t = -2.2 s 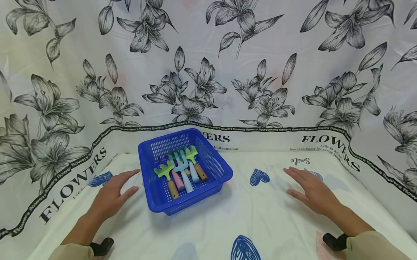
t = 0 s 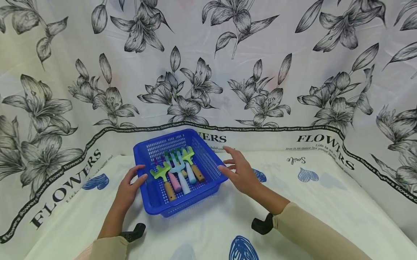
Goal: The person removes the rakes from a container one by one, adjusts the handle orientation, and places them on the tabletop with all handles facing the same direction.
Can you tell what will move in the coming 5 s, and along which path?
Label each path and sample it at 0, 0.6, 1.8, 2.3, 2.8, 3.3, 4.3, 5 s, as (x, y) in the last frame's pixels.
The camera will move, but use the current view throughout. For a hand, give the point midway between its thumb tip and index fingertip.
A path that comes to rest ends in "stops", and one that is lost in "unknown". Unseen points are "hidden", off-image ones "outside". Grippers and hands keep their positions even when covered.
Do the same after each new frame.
light green rake with wooden handle: (192, 164) (192, 164) (192, 164) (190, 160) (189, 160) (189, 158) (191, 155) (201, 148)
right hand: (216, 157) (201, 153) (185, 165) (184, 173) (183, 171) (185, 164) (189, 152) (211, 147)

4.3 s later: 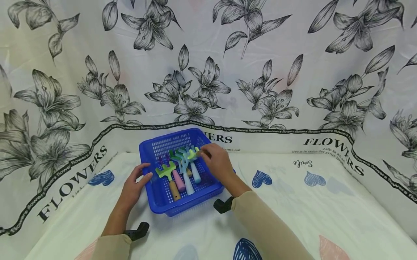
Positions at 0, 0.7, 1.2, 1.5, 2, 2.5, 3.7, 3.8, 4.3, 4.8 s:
light green rake with wooden handle: (197, 155) (208, 148) (225, 141) (234, 147) (247, 163) (243, 164) stops
right hand: (196, 152) (217, 147) (232, 144) (240, 151) (244, 167) (243, 176) (238, 179) (238, 179) (239, 171) (230, 159)

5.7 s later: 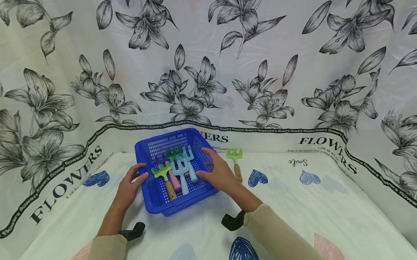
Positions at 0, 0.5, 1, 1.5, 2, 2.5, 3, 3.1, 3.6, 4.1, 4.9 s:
light blue plastic rake: (182, 177) (182, 177) (182, 177) (182, 176) (183, 175) (185, 172) (183, 171) (184, 171) (186, 166) (188, 163) (188, 160)
right hand: (195, 161) (185, 162) (176, 170) (174, 180) (174, 182) (176, 185) (176, 181) (176, 179) (178, 172) (183, 163) (191, 153)

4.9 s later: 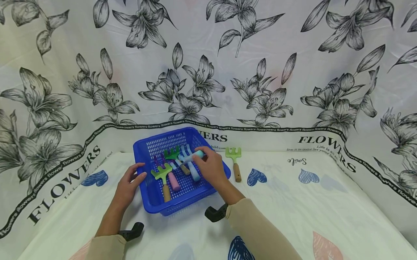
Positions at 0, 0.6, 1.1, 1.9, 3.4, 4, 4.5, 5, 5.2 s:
light blue plastic rake: (186, 160) (193, 146) (204, 142) (237, 148) (254, 161) (250, 164) stops
right hand: (189, 153) (198, 147) (212, 146) (240, 152) (257, 165) (254, 176) (253, 180) stops

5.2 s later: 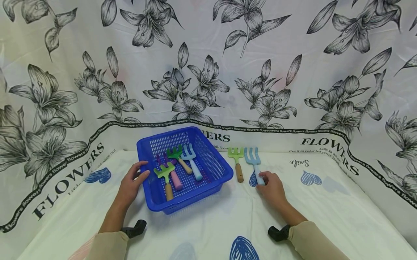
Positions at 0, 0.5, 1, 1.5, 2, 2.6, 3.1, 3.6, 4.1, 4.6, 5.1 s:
right hand: (255, 181) (250, 171) (236, 159) (213, 158) (198, 160) (188, 166) (186, 172) (187, 175) (184, 179) (185, 181) (185, 174)

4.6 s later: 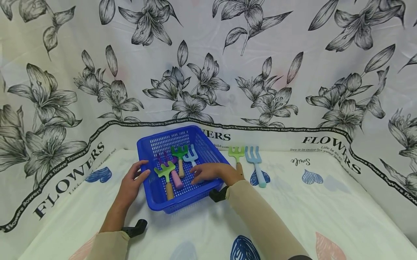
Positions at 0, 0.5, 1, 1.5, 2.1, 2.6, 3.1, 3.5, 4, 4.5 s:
light blue plastic rake: (194, 162) (195, 160) (197, 159) (197, 158) (199, 155) (196, 148) (202, 143) (214, 143) (233, 144) (248, 153)
right hand: (185, 180) (186, 173) (190, 165) (193, 161) (195, 156) (198, 152) (206, 148) (221, 149) (241, 151) (254, 160)

